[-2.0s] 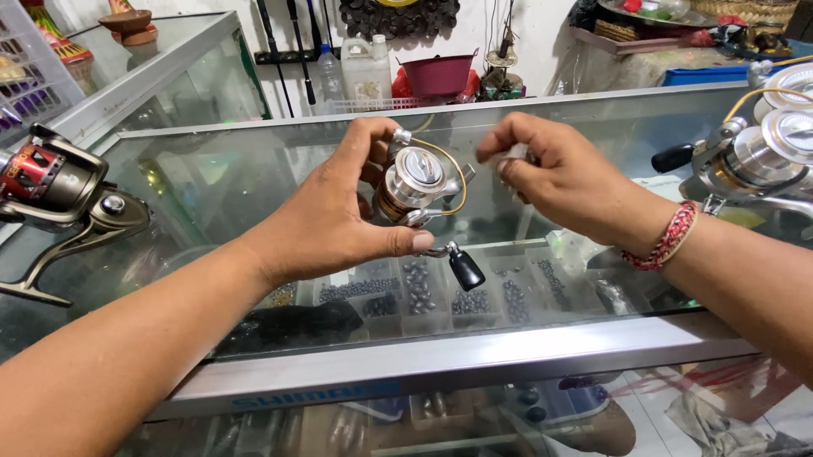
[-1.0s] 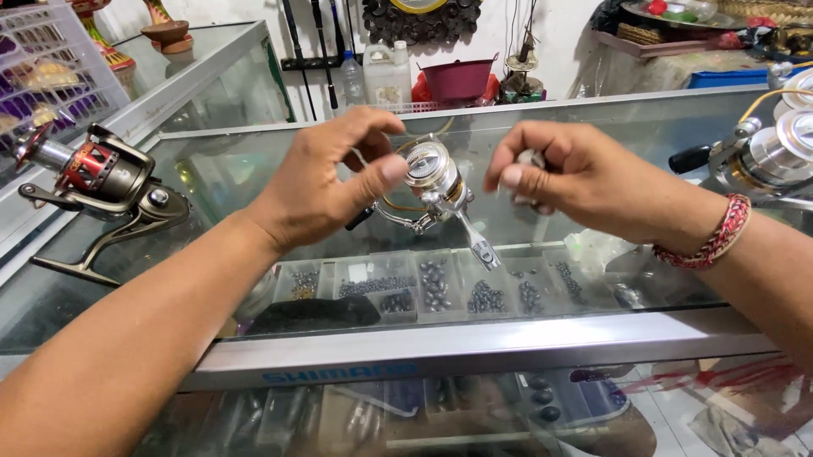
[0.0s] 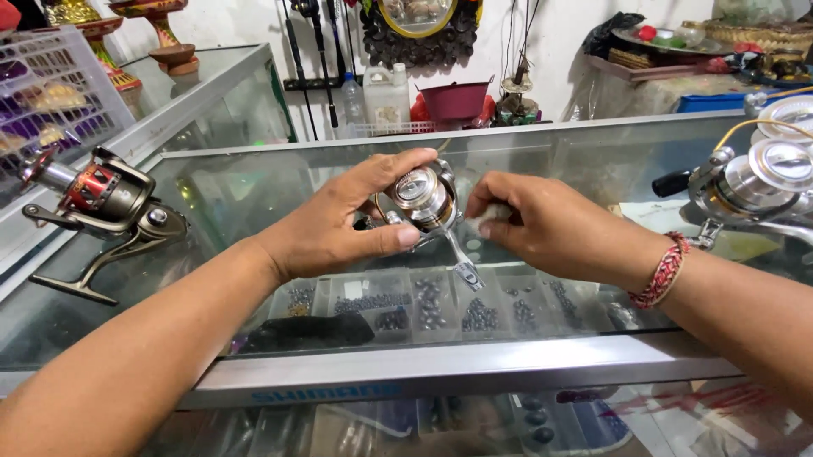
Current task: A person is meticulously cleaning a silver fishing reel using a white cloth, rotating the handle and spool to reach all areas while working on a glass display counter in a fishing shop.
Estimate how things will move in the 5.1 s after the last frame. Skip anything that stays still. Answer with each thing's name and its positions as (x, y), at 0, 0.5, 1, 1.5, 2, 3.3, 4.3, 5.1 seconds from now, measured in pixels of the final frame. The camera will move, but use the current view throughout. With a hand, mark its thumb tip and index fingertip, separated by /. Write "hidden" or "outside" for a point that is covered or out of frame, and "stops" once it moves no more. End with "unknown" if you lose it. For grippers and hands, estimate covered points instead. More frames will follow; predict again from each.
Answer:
silver spinning reel with gold bail: (424, 203) (421, 203) (446, 194) (680, 245) (696, 314) (771, 335) (743, 394) (504, 199)
small crumpled white cloth: (492, 217) (492, 228) (493, 240) stops
left hand: (411, 236)/(435, 155) (409, 247)/(429, 148) (407, 238)/(445, 126) (474, 324)/(421, 330) outside outside (517, 448)/(492, 411) (439, 358)/(420, 293)
right hand: (480, 237)/(472, 228) (486, 295)/(462, 255) (507, 340)/(491, 315) (803, 405)/outside outside outside outside (591, 365)/(595, 384)

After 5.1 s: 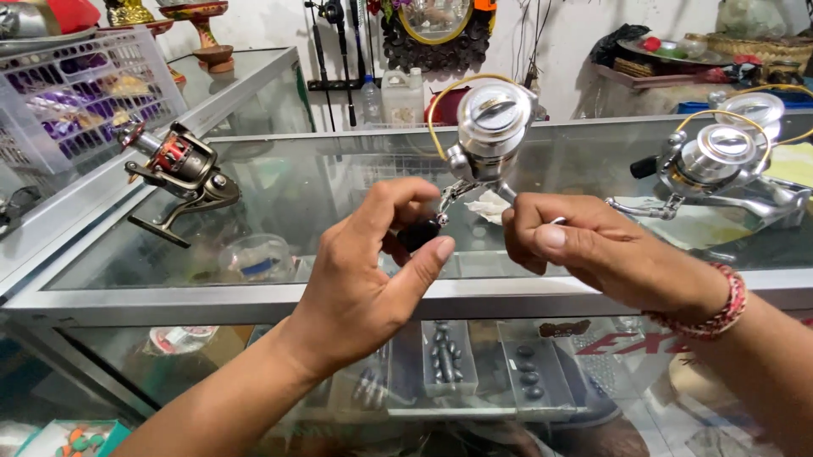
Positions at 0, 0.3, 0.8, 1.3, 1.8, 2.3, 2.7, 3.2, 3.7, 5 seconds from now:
silver spinning reel with gold bail: (490, 137) (496, 154) (491, 172) (514, 158) (443, 159) (430, 160) (428, 166) (431, 169) (430, 167) (445, 176)
small crumpled white cloth: (488, 207) (488, 207) (488, 207) (488, 207) (488, 207) (488, 207) (488, 207) hidden hidden (480, 173)
left hand: (446, 244)/(435, 203) (445, 229)/(444, 203) (424, 190)/(430, 216) (426, 219)/(423, 210) (418, 213)/(400, 220) (448, 180)/(458, 142) (448, 200)/(451, 147) (445, 201)/(450, 146) (445, 200)/(452, 143) (457, 193)/(451, 134)
right hand: (539, 234)/(549, 266) (507, 271)/(547, 298) (494, 288)/(478, 290) (526, 275)/(507, 271) (453, 234)/(446, 237) (442, 239)/(438, 241) (473, 217)/(458, 202) (461, 201)/(458, 188) (458, 191)/(462, 193) (469, 183)/(471, 173)

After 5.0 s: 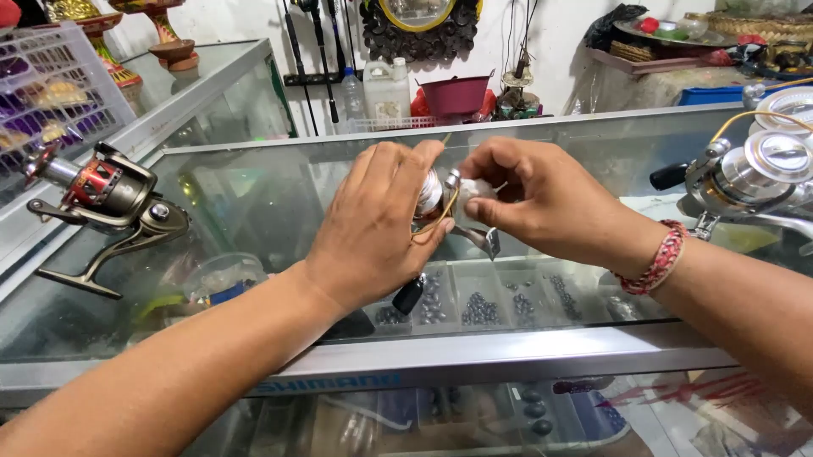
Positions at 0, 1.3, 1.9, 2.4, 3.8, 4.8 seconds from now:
small crumpled white cloth: (475, 194) (419, 186) (421, 167) (468, 169) (447, 176) hidden
left hand: (447, 220)/(437, 149) (448, 232)/(439, 193) (455, 235)/(449, 183) (454, 234)/(448, 184) (459, 242)/(454, 199) (456, 242)/(450, 208)
right hand: (462, 208)/(464, 194) (442, 188)/(421, 188) (441, 162)/(420, 158) (484, 156)/(458, 162) (473, 174)/(434, 174) (434, 206)/(404, 195)

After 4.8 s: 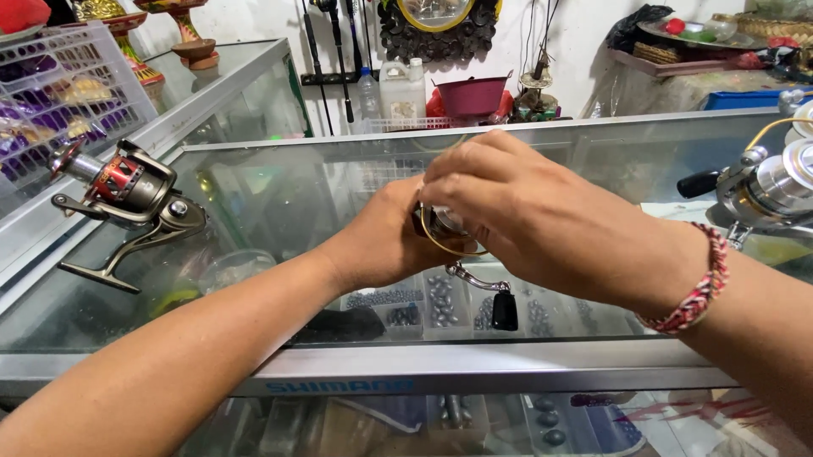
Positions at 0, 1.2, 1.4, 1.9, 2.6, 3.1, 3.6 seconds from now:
silver spinning reel with gold bail: (448, 221) (459, 214) stops
small crumpled white cloth: hidden (438, 183) (455, 180) (498, 172) (560, 160) (534, 189) (541, 197)
right hand: (455, 213)/(425, 201) (475, 178)/(452, 181) (506, 176)/(475, 168) (476, 229)/(510, 234) (491, 158)/(507, 163) (474, 197)/(498, 192) (480, 210)/(482, 220)

